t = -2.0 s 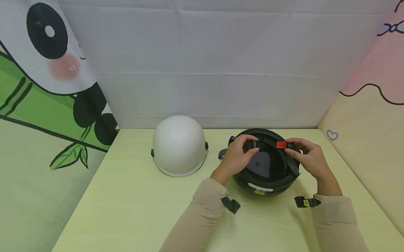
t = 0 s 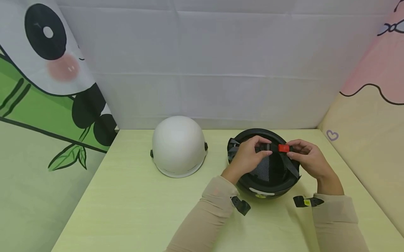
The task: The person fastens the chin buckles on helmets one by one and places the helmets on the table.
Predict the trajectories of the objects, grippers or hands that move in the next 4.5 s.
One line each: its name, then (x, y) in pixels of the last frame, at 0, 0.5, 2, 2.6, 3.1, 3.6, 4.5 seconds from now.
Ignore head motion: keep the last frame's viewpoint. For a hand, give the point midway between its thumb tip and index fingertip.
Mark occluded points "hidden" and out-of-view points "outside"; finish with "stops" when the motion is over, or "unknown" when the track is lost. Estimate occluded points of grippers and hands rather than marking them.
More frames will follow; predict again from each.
right hand: (281, 151) (279, 160) (276, 156) (276, 153) (274, 154) (274, 152) (274, 149)

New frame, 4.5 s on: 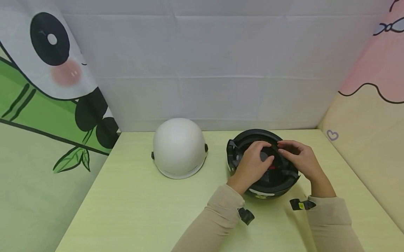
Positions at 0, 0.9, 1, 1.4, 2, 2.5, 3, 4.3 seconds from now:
left hand: (266, 150) (271, 160) (274, 163) (282, 172) (284, 181) (283, 186) (282, 186) (281, 176)
right hand: (273, 146) (278, 146) (279, 146) (283, 147) (283, 151) (282, 152) (281, 152) (281, 143)

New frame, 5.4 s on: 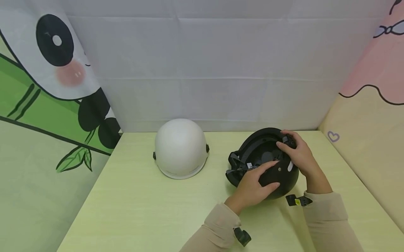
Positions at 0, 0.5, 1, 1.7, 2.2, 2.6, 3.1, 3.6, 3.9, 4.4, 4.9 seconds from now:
left hand: (272, 171) (266, 167) (259, 164) (263, 164) (270, 169) (268, 170) (266, 168) (266, 168) (267, 168) (266, 169) (266, 171)
right hand: (273, 137) (279, 134) (280, 141) (277, 142) stops

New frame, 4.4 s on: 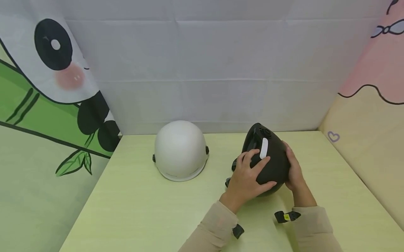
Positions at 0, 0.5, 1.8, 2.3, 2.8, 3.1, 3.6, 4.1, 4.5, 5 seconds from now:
black helmet: (264, 160) (264, 161) (264, 162) (267, 163) (266, 162) (265, 161) (263, 160) (261, 159) (258, 160) (254, 159)
left hand: (266, 171) (266, 173) (264, 175) (264, 174) (260, 170) (257, 169) (253, 170) (250, 170) (246, 168) (246, 163)
right hand: (278, 144) (277, 145) (277, 145) (277, 141) (273, 136) (271, 133) (264, 133) (262, 133) (257, 131) (255, 130)

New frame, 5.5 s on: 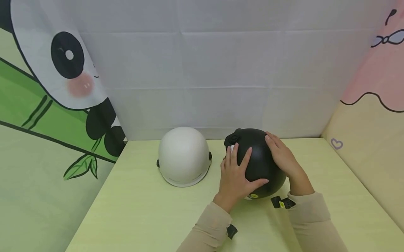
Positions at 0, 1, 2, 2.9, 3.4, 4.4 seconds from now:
black helmet: (255, 164) (250, 163) hidden (261, 170) (257, 173) (257, 174)
right hand: (261, 134) (268, 146) unknown

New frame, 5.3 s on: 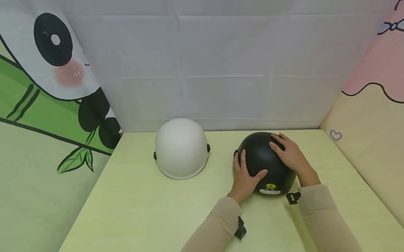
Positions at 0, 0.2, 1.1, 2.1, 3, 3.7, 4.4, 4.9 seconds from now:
black helmet: (267, 164) (268, 163) (278, 159) (282, 157) (284, 155) stops
right hand: (265, 139) (266, 139) (274, 136) unknown

